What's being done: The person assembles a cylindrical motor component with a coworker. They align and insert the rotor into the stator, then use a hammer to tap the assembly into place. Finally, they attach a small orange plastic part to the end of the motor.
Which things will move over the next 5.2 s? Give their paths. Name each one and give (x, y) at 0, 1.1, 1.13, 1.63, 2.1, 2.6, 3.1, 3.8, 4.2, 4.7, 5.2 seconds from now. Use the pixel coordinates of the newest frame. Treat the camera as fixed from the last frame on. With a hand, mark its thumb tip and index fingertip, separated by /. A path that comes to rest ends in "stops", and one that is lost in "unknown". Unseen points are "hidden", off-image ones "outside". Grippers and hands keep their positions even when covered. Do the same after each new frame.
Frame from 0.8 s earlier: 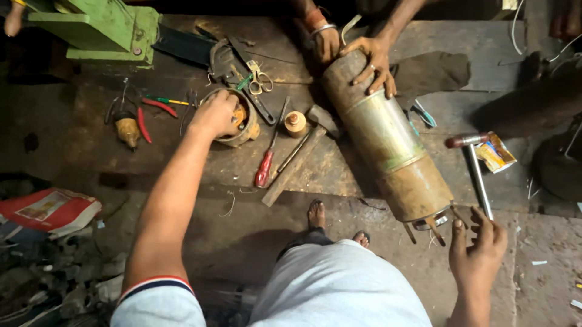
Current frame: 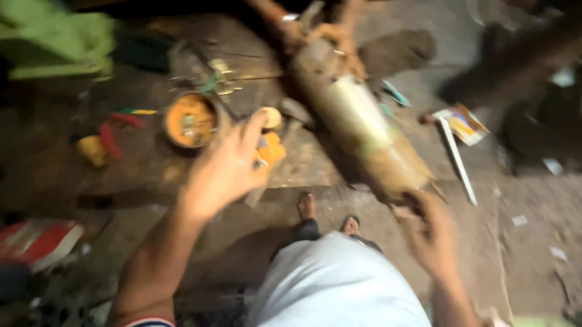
orange plastic plate: (268, 153) (437, 227) (437, 226) (425, 213) (426, 213) (423, 212) (422, 211) (423, 209) (429, 207) (422, 207) (420, 208)
left hand: (264, 165)/(262, 119) (402, 237)/(391, 220) (402, 235)/(392, 220) (397, 223)/(398, 219) (401, 223)/(401, 219) (400, 221)/(400, 221) (398, 220)/(400, 222) (398, 211)/(402, 210) (409, 206)/(408, 192) (412, 203)/(407, 188) (408, 200)/(405, 189)
right hand: (403, 212)/(411, 192) (459, 234)/(434, 217) (458, 232)/(434, 216) (447, 214)/(432, 199) (443, 214)/(434, 199) (439, 208)/(431, 199) (439, 208)/(431, 200) (439, 207)/(432, 196) (462, 205)/(457, 189) (436, 179)/(423, 183) (438, 178)/(419, 187)

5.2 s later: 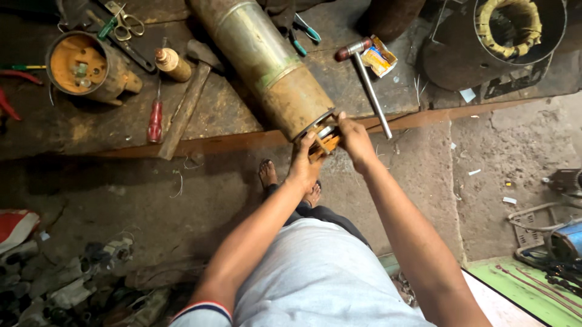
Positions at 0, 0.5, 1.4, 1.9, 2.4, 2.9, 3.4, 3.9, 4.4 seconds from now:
orange plastic plate: (326, 146) (321, 159) (320, 159) (326, 156) (321, 156) stops
cylindrical metal motor: (257, 55) (271, 61) (267, 62) (268, 57) stops
round metal end cap with orange interior: (86, 66) (86, 66) (86, 66) (86, 66) (86, 66) (86, 66) (78, 72) (75, 88) (78, 85)
bunch of small metal nuts: (81, 74) (81, 74) (81, 74) (81, 74) (81, 74) (81, 74) (81, 74) (81, 75) (124, 100)
left hand: (310, 137)/(314, 128) (313, 151)/(311, 141) (314, 167)/(312, 166) (302, 153)/(304, 156) (283, 157)/(285, 156) (123, 105)/(109, 100) (72, 86)/(83, 86) (68, 78)/(34, 70) (19, 60)/(39, 72)
right hand: (342, 114)/(329, 126) (341, 129)/(323, 130) (352, 130)/(323, 133) (359, 141)/(333, 140) (357, 141)/(339, 142) (371, 142)/(352, 140) (413, 151)/(402, 144) (461, 175)/(451, 168) (470, 169)/(460, 162)

